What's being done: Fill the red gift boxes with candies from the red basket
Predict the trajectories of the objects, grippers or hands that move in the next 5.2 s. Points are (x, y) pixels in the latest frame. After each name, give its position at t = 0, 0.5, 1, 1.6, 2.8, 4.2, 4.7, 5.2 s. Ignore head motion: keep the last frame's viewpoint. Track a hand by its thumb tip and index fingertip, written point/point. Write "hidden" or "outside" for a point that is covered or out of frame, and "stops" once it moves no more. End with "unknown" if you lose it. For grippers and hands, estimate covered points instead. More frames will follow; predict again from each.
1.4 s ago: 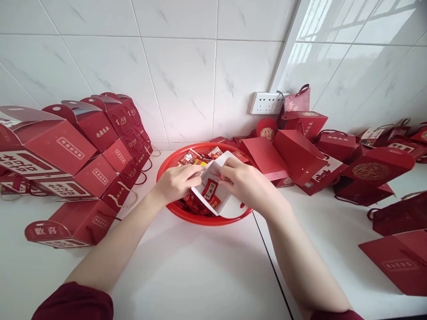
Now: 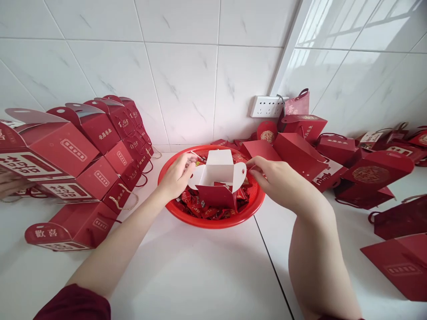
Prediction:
red gift box with round-holed flaps: (218, 182) (210, 186) (214, 189) (218, 188) (216, 196) outside (58, 212) (48, 216)
left hand: (194, 165)/(198, 162) (195, 172)/(205, 166) (191, 179)/(205, 184) (208, 194)/(211, 191) (210, 195)/(214, 178) outside (55, 207)/(35, 192) unknown

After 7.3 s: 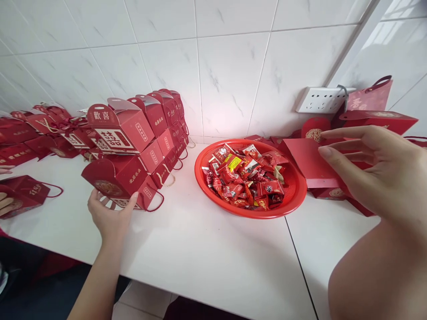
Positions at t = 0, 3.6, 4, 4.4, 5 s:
red gift box with gold emblem and slotted flap: hidden (264, 129) (254, 130) (252, 134) (246, 111)
red plastic basket of candies: (250, 179) (250, 179) (242, 171) (239, 178) (242, 178)
right hand: (323, 152)/(322, 138) (338, 145)/(331, 149) (254, 133)/(256, 131) (248, 135)/(250, 133) (253, 102)/(251, 105)

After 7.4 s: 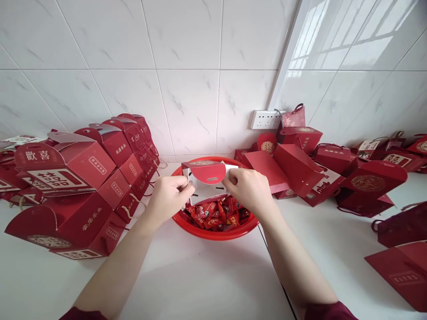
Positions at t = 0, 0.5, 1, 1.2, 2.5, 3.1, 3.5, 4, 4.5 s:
red gift box with gold emblem and slotted flap: (208, 178) (208, 185) (198, 188) (195, 185) (206, 176) (209, 177) (195, 167) stops
left hand: (190, 185)/(180, 199) (200, 191)/(215, 185) (179, 180)/(191, 165) (175, 173)/(182, 158) (209, 201)/(190, 151) (208, 198)/(193, 154) (189, 168)/(180, 159) (183, 164)/(185, 158) (184, 165)/(186, 159)
right hand: (226, 177)/(238, 189) (226, 183)/(238, 192) (213, 192)/(211, 195) (216, 199)/(200, 199) (218, 190)/(213, 195) (225, 179)/(233, 186) (234, 188)/(232, 193) (226, 222)/(218, 231) (237, 196)/(224, 198)

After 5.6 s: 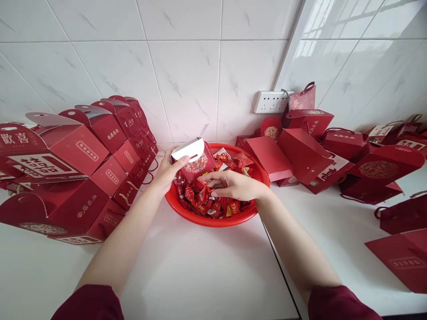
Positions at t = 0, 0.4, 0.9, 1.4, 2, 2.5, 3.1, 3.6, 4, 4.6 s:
red gift box with gold emblem and slotted flap: (195, 160) (195, 160) (180, 145) (185, 149) (187, 151) (187, 153) (191, 159) (210, 167) (209, 170) (193, 158)
small orange-red candy: hidden hidden hidden hidden hidden hidden (213, 171) (240, 131) (220, 141) hidden
left hand: (189, 157)/(183, 146) (190, 158)/(183, 146) (169, 145)/(171, 141) (176, 148)/(177, 144) (178, 151)/(178, 144) (188, 160)/(170, 144) (193, 163)/(178, 147) (205, 188)/(199, 151) (207, 191)/(201, 152) (188, 156)/(179, 147)
right hand: (213, 196)/(197, 184) (212, 199)/(198, 191) (216, 196)/(202, 200) (224, 188)/(214, 193) (227, 195)/(221, 200) (210, 174)/(213, 168) (216, 174)/(212, 172) (249, 150)/(242, 137) (226, 165)/(215, 155) (236, 175)/(227, 179)

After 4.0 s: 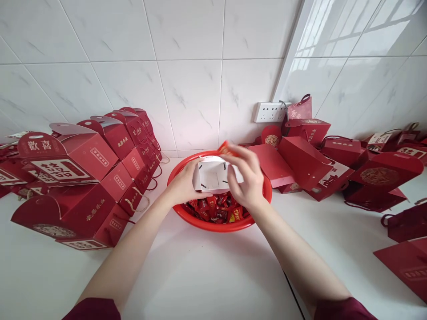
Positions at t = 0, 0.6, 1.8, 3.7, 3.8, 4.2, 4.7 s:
red gift box with gold emblem and slotted flap: (213, 175) (198, 164) (219, 179) (215, 174) stops
small orange-red candy: (223, 148) hidden hidden (219, 179) (219, 180) stops
large red candy packet: hidden (239, 193) (259, 154) hidden (337, 131) (241, 157) (250, 152)
left hand: (212, 196)/(206, 158) (193, 162)/(185, 153) (212, 197)/(211, 159) (209, 196)/(199, 156) (209, 196)/(199, 155) (212, 196)/(203, 155) (212, 197)/(204, 156)
right hand: (230, 169)/(219, 160) (239, 180)/(230, 185) (250, 153)/(257, 143) unknown

